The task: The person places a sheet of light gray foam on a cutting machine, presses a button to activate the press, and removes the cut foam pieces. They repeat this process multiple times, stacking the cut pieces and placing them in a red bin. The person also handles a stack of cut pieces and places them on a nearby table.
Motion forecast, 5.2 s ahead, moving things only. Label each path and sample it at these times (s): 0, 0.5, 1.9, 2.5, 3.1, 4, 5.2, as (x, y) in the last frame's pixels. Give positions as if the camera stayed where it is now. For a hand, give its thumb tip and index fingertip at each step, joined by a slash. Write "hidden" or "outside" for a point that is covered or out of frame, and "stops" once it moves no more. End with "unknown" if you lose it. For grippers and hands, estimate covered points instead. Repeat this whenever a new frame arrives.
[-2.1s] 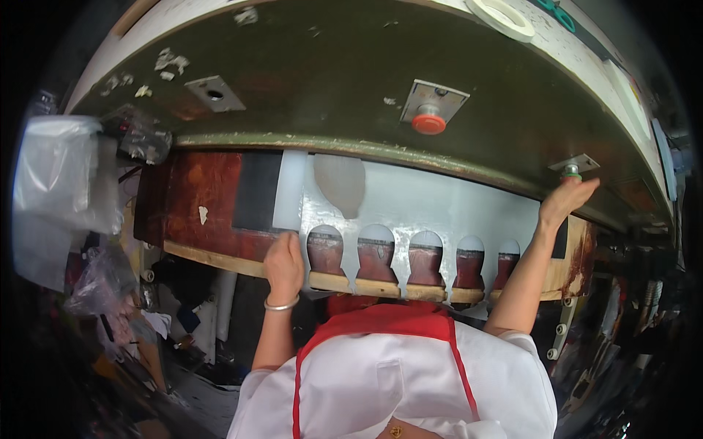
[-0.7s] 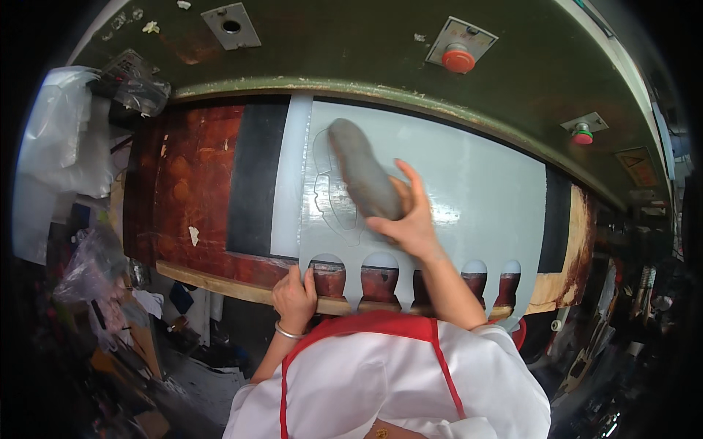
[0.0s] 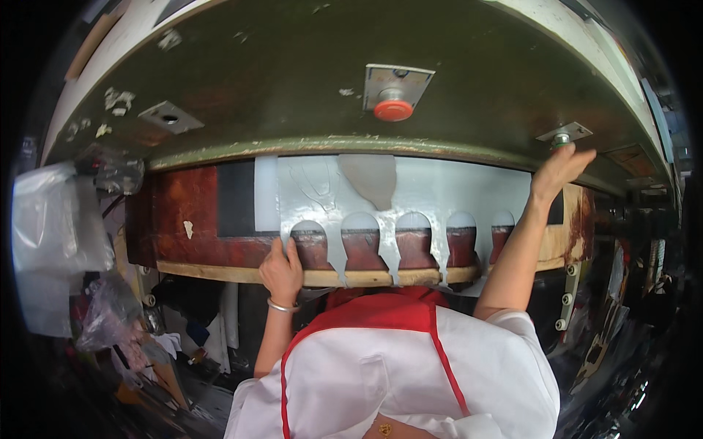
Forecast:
light gray foam sheet: (406, 192) (404, 167) (397, 222) (396, 171) (403, 179) (402, 231) (396, 178)
sole-shaped metal cutting die: (368, 178) hidden (415, 203) (414, 184) (414, 165) (459, 215) (450, 169)
sliding wooden press table: (362, 219) (382, 189) (370, 247) (395, 192) (397, 210) (391, 253) (403, 207)
left hand: (290, 240)/(284, 245) (281, 190)/(279, 199) (295, 295)/(286, 290) (276, 192)/(270, 194) (278, 228)/(279, 240) (289, 302)/(288, 304) (268, 219)/(272, 233)
right hand: (565, 142)/(589, 156) (496, 181)/(527, 176) (412, 246)/(448, 209) (530, 140)/(575, 153) (487, 238)/(489, 237) (449, 254)/(492, 224) (473, 222)/(477, 236)

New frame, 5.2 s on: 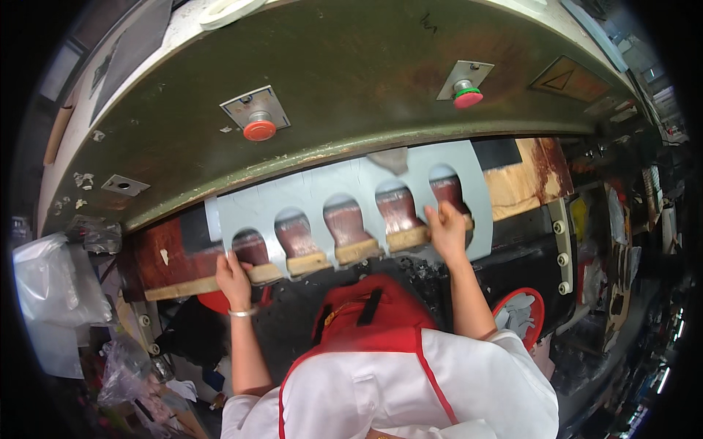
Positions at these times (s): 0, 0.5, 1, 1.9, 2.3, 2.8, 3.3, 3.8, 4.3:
light gray foam sheet: (346, 184) (349, 234) (354, 237) (340, 192) (335, 157) (336, 213) (349, 225) (349, 225) (355, 228)
sole-shaped metal cutting die: (389, 160) (390, 214) (440, 193) hidden hidden (451, 178) (488, 210) (513, 231) (513, 231)
sliding wooden press table: (351, 211) (347, 248) (352, 247) (344, 218) (311, 175) (313, 181) (340, 227) stops
stack of gray foam cutouts: hidden hidden hidden hidden hidden hidden (437, 256) (395, 195) (396, 266)
left hand: (231, 252)/(239, 264) (244, 325)/(256, 332) (245, 330)/(256, 335) (215, 233)/(225, 240) (248, 220)/(248, 226) (267, 298)/(248, 289) (401, 270)/(403, 256) (408, 221)/(400, 200) (386, 274)/(387, 244)
right hand: (427, 207)/(436, 220) (388, 254)/(414, 218) (434, 230)/(470, 193) (466, 154)/(497, 142) (492, 161)/(495, 158) (444, 217)/(469, 190) (490, 231)/(504, 211) (490, 258)/(500, 246) (434, 282)/(445, 279)

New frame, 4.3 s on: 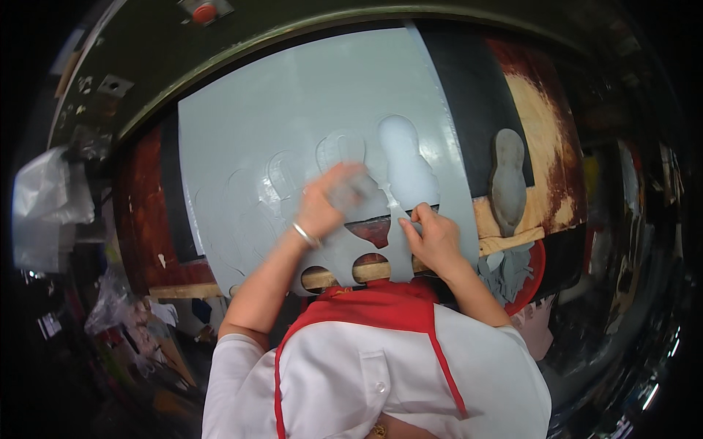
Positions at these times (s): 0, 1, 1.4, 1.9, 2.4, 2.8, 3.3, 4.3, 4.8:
light gray foam sheet: (324, 154) (291, 158) (295, 164) (304, 154) (310, 146) (293, 151) (279, 156) stops
stack of gray foam cutouts: (354, 192) (223, 188) (298, 214) (301, 210) (182, 136) (254, 223) (145, 192) (189, 222) (169, 234)
left hand: (345, 202)/(347, 167) (236, 205)/(220, 167) (315, 235)/(314, 206) (319, 256)/(331, 215) (157, 137)/(165, 122) (268, 259)/(285, 234) (145, 198)/(143, 183) (196, 232)/(192, 216) (180, 249)/(178, 226)
right hand: (403, 223)/(417, 221) (337, 239)/(346, 233) (343, 244)/(335, 194) (344, 236)/(341, 192) (348, 237)/(352, 212) (301, 216)/(308, 252) (289, 255)/(297, 248) (262, 269)/(265, 271) (467, 202)/(480, 187)

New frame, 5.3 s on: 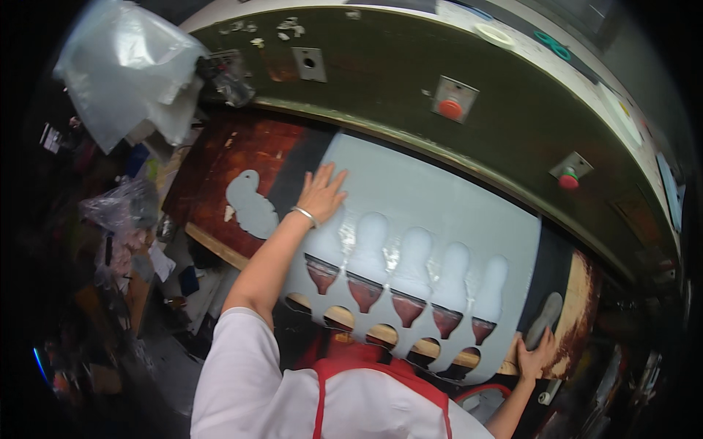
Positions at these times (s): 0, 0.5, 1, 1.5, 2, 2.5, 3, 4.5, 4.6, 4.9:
light gray foam sheet: (423, 230) (424, 241) (423, 226) (442, 204) (452, 193) (463, 194) (430, 217) (435, 226) (431, 223) (419, 255)
sole-shaped metal cutting die: (544, 320) (549, 293) (358, 178) (389, 153) (389, 153) (389, 153) (372, 154) (417, 204) stops
sliding wooden press table: (390, 230) (390, 230) (390, 230) (390, 230) (390, 230) (460, 223) (406, 236) (405, 247) (405, 246) (394, 266)
left hand: (341, 196)/(342, 171) (343, 237)/(342, 208) (337, 228)/(328, 198) (337, 198)/(334, 180) (347, 156)/(337, 157) (335, 176)/(329, 179) (322, 232)/(314, 235) (319, 209)/(318, 218) (318, 210)/(317, 219) (301, 247)/(300, 256)
right hand: (524, 340)/(549, 327) (526, 321)/(551, 310) (356, 220)/(372, 193) (538, 188)/(565, 199) (519, 174)/(559, 185) (465, 233)/(468, 234) (356, 197)/(384, 164) (444, 286)/(450, 286) (442, 289)/(447, 289) (430, 276)/(458, 263)

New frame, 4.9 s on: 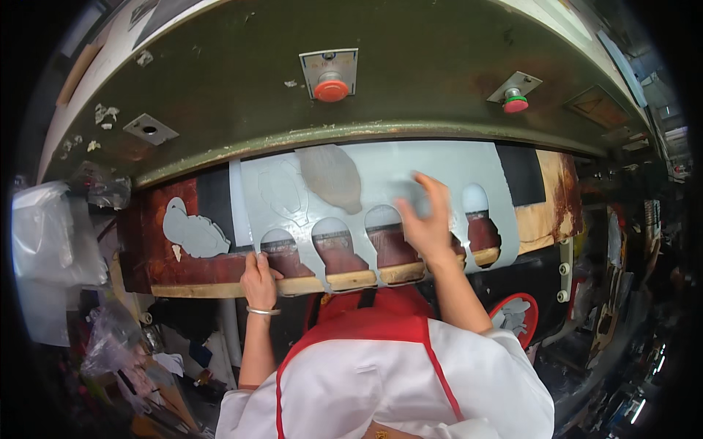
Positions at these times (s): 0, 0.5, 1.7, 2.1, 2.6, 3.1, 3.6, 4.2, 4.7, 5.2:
light gray foam sheet: (373, 192) (372, 220) (349, 176) (369, 126) (355, 170) (356, 172) (356, 186) (378, 183) (376, 186) (371, 230)
sole-shaped metal cutting die: (331, 176) (375, 201) hidden (361, 115) (336, 140) (405, 141) (408, 155) (408, 155) (408, 155) (442, 184)
sliding wooden press table: (357, 217) (345, 242) (399, 181) (426, 161) (402, 179) (333, 175) (355, 183) (409, 179) (397, 186) (405, 218)
left hand: (262, 255)/(266, 264) (277, 306)/(280, 307) (238, 201)/(237, 207) (246, 165)/(248, 173) (238, 233)/(243, 232) (247, 250)/(253, 255) (242, 238)/(247, 244) (252, 213)/(256, 230) (251, 253)/(260, 266) (261, 322)/(268, 331)
right hand: (396, 206)/(415, 177) (380, 253)/(405, 201) (450, 167)/(467, 157) (412, 153)/(414, 160) (333, 182)/(352, 142) (393, 174)/(424, 141) (437, 111)/(491, 96) (477, 162)/(493, 154) (477, 202)/(484, 193) (465, 218)/(482, 189)

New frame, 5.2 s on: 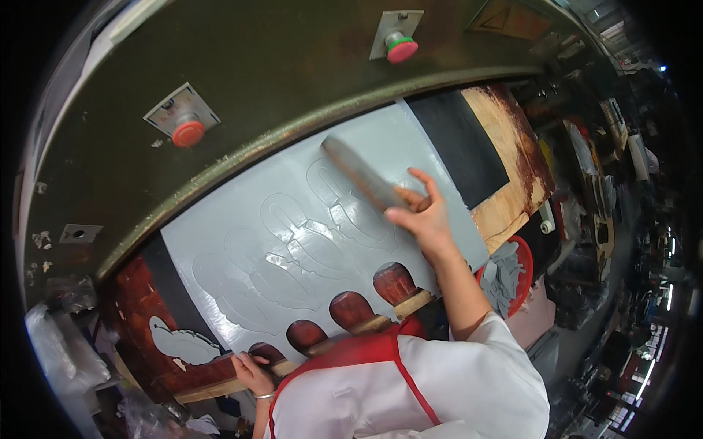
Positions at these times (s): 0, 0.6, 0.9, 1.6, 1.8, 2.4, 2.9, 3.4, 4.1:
light gray foam sheet: (319, 230) (291, 206) (268, 190) (289, 166) (291, 184) (313, 215) (313, 215) (309, 214) (324, 170)
sole-shaped metal cutting die: (365, 178) (390, 135) (390, 135) (390, 135) (390, 135) (422, 185) (484, 171) (488, 182) (488, 182)
sliding wooden press table: (324, 236) (313, 207) (307, 187) (323, 164) (327, 174) (324, 218) stops
stack of gray foam cutouts: hidden hidden hidden hidden hidden (399, 208) (416, 212) (351, 236) (242, 173)
left hand: (240, 353)/(250, 359) (209, 309)/(221, 315) (176, 256)/(186, 266) (180, 259)/(181, 256) (199, 295)/(197, 286) (302, 265)/(295, 253) (424, 230)/(426, 203) (385, 287)/(387, 244) (237, 175)/(232, 153)
right hand: (386, 221)/(407, 176) (415, 107)/(445, 90) (366, 48)/(440, 33) (406, 126)/(410, 130) (430, 171)/(441, 163) (416, 200)/(423, 167) (473, 198)/(490, 180) (392, 235)/(407, 265) (378, 256)/(388, 256)

